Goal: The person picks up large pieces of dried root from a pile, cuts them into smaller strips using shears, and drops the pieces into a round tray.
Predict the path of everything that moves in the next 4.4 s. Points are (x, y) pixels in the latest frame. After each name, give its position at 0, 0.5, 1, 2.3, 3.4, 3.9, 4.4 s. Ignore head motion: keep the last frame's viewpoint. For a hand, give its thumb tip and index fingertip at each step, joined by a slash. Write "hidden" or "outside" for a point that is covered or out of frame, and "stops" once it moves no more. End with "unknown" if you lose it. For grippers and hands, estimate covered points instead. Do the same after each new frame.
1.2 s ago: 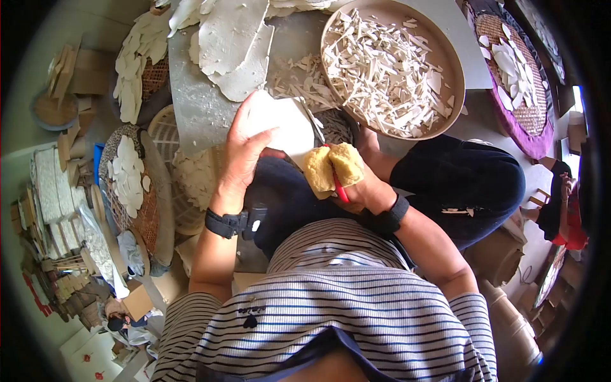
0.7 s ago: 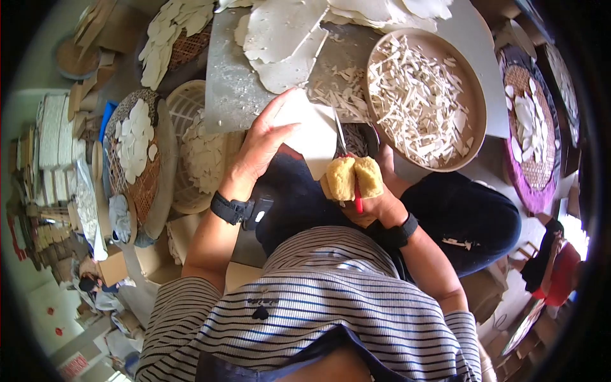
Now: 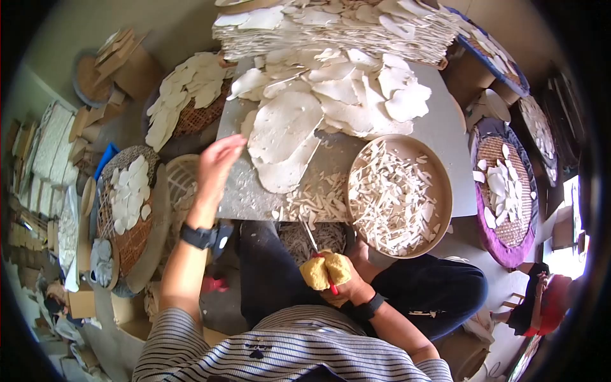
shears with yellow padded red handles: (319, 260) (327, 260) (327, 259) (347, 253) (368, 256) (354, 250) (363, 259)
broad white dried root slice: (286, 167) hidden hidden (315, 206) (355, 184) (345, 192) (346, 196)
left hand: (238, 148)/(239, 136) (344, 130)/(355, 115) (349, 97)/(357, 90) (298, 187)/(301, 179) (315, 199)/(321, 198) (328, 211)/(311, 184) (335, 213)/(313, 182)
right hand: (314, 287)/(313, 260) (321, 277)/(322, 266) (323, 273)/(322, 268) (335, 273)/(337, 252) (379, 257)/(370, 253) (370, 246)/(349, 244) (348, 275)/(346, 263)

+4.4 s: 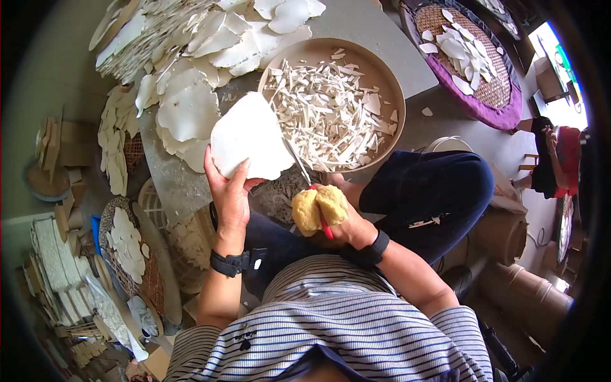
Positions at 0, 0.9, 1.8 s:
shears with yellow padded red handles: (314, 191) (306, 180) (290, 194)
broad white dried root slice: (250, 138) (231, 156) (220, 156)
left hand: (246, 163)/(215, 144) (214, 188)/(209, 173) (237, 165)/(229, 155)
right hand: (306, 216)/(299, 204) (314, 177)/(295, 178) (295, 186)/(282, 196)

